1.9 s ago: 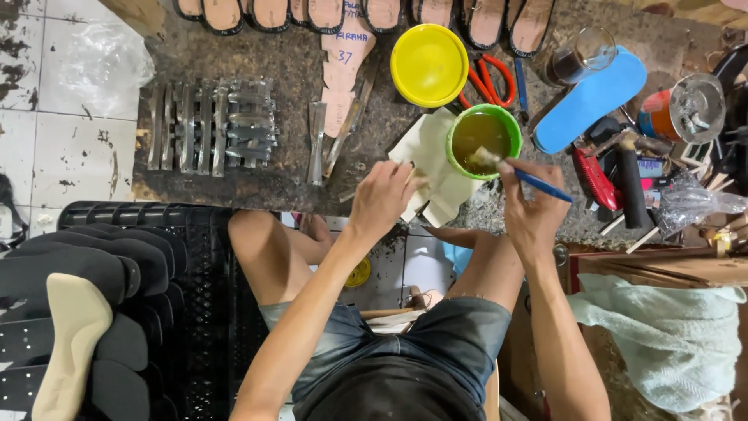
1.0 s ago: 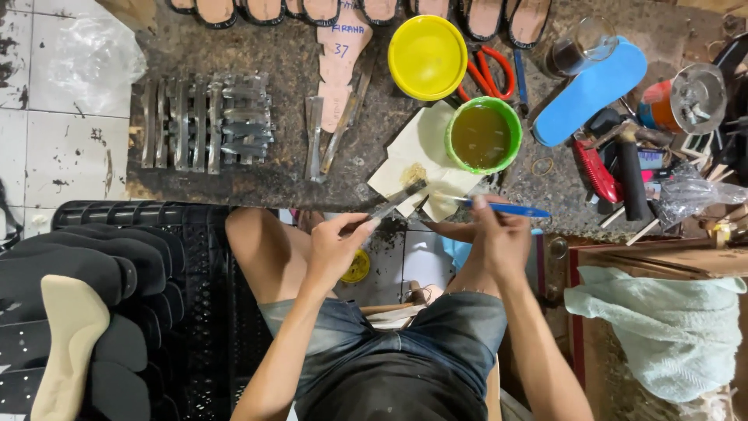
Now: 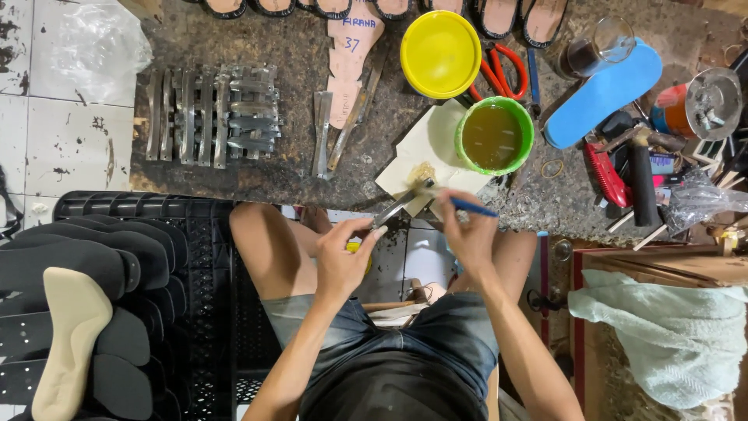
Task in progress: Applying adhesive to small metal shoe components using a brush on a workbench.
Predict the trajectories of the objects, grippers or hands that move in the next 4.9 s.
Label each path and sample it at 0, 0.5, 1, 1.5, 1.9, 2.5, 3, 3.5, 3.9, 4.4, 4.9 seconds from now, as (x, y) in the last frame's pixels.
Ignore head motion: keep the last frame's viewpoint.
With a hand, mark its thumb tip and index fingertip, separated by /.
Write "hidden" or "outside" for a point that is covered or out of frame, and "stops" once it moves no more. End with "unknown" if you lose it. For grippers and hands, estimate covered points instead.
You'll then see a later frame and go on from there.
blue-handled glue brush: (456, 201) (425, 228) (448, 200) (473, 194) (470, 207) (504, 218) (538, 174) (485, 209) (442, 223) (459, 199) (427, 227)
metal shank strip: (395, 207) (397, 195) (390, 200) (386, 189) (235, 118) stops
metal shank strip: (347, 129) (347, 129) (347, 129) (347, 129) (347, 129) (347, 129) (327, 188) (401, 205) (401, 201) (397, 207) (396, 192)
left hand: (378, 231)/(374, 220) (369, 214)/(369, 215) (370, 216)/(368, 214) (350, 214)/(349, 211) (225, 160)/(227, 163) (332, 174)/(313, 167) (330, 200)/(330, 197) (381, 225)/(378, 216) (374, 219)/(367, 208) (383, 229)/(376, 216) (367, 210)/(366, 210)
right hand: (433, 196)/(433, 196) (410, 220)/(409, 214) (437, 191)/(437, 190) (458, 185)/(460, 182) (449, 196)/(453, 189) (480, 201)/(483, 197) (525, 160)/(524, 157) (463, 199)/(460, 199) (421, 217)/(422, 213) (440, 193)/(440, 193) (413, 218)/(408, 212)

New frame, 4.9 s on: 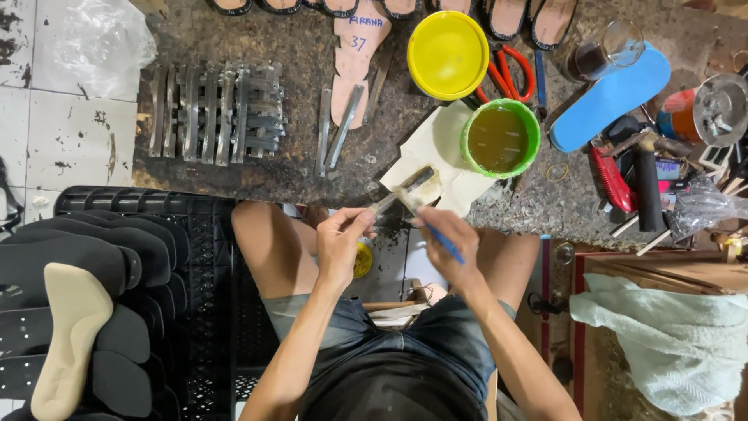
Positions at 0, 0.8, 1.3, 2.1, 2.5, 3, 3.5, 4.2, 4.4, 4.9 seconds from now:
blue-handled glue brush: (431, 229) (446, 213) (454, 218) (463, 214) (471, 214) (476, 224) (528, 175) (480, 209) (469, 198) (431, 231)
metal shank strip: (400, 193) (401, 195) (387, 189) (392, 193) (273, 148) (257, 121) stops
metal shank strip: (344, 126) (344, 126) (344, 126) (344, 126) (344, 126) (344, 126) (345, 151) (407, 209) (398, 207) (403, 200)
left hand: (371, 211)/(370, 211) (380, 219)/(378, 218) (346, 211)/(346, 211) (353, 220)/(353, 218) (261, 182)/(261, 182) (257, 169)/(256, 172) (335, 165)/(329, 167) (387, 226)/(381, 220) (379, 224)/(372, 215) (357, 214)/(368, 213)
right hand: (418, 220)/(413, 214) (425, 210)/(425, 205) (439, 205)/(440, 197) (445, 202)/(442, 198) (454, 200)/(456, 194) (456, 211)/(460, 206) (508, 164)/(515, 158) (458, 201)/(460, 197) (449, 188)/(449, 187) (413, 229)/(411, 227)

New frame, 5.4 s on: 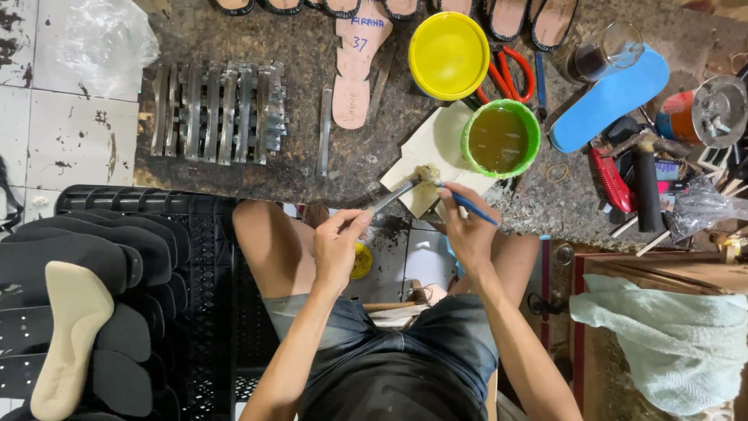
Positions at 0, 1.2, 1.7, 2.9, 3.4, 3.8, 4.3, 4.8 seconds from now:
blue-handled glue brush: (462, 200) (469, 209) (462, 218) (532, 215) (454, 208) (428, 231) (470, 195) (416, 231)
metal shank strip: (390, 199) (293, 152) (216, 94) stops
metal shank strip: (325, 131) (325, 131) (325, 131) (398, 206) (399, 203) (399, 199) (386, 195) (384, 193)
left hand: (369, 213)/(369, 215) (251, 170)/(250, 166) (158, 85)/(156, 89) (376, 221)/(377, 220) (372, 222)/(365, 210) (351, 214)/(363, 210) (356, 217)/(357, 215) (352, 208)/(356, 211)
right hand: (438, 190)/(440, 185) (448, 199)/(451, 192) (440, 208)/(443, 202) (512, 200)/(510, 205) (428, 200)/(429, 197) (411, 226)/(408, 223) (454, 184)/(454, 183) (402, 223)/(399, 216)

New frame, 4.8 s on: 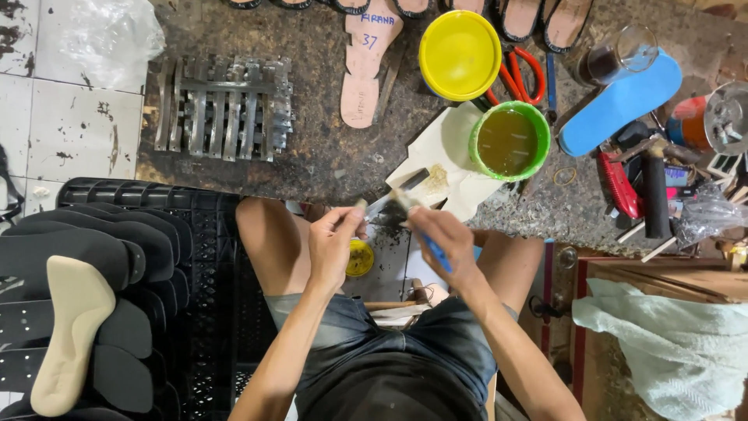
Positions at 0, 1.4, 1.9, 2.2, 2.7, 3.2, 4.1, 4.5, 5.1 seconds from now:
blue-handled glue brush: (425, 234) (476, 219) (475, 221) (522, 217) (560, 183) (494, 216) (478, 211) (453, 230) (424, 263)
metal shank strip: (394, 194) (264, 135) (243, 120) (230, 111) stops
metal shank strip: (388, 83) (388, 83) (388, 83) (388, 83) (378, 132) (407, 212) (407, 216) (407, 202) (409, 203)
left hand: (361, 209)/(365, 212) (211, 145)/(208, 142) (243, 105)/(244, 110) (394, 118)/(376, 113) (377, 159)/(367, 154) (384, 226)/(380, 217) (393, 239)/(387, 226) (376, 220)/(377, 221) (363, 213)/(379, 228)
right hand: (412, 225)/(408, 218) (455, 206)/(454, 200) (454, 212)/(454, 206) (497, 202)/(498, 197) (543, 168)/(545, 163) (473, 208)/(472, 204) (457, 203)/(459, 203) (434, 222)/(433, 216) (414, 260)/(406, 258)

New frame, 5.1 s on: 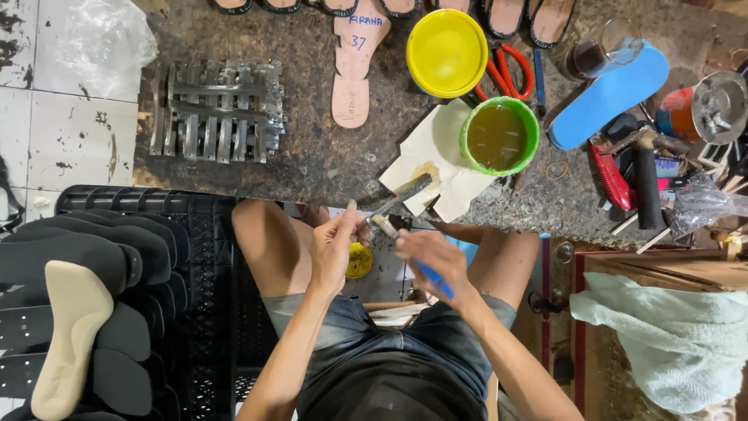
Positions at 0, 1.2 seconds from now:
blue-handled glue brush: (415, 257) (483, 207)
metal shank strip: (399, 199) (313, 163)
left hand: (354, 209)/(370, 224) (272, 174)/(273, 169)
right hand: (404, 255)/(396, 252) (469, 201)/(473, 190)

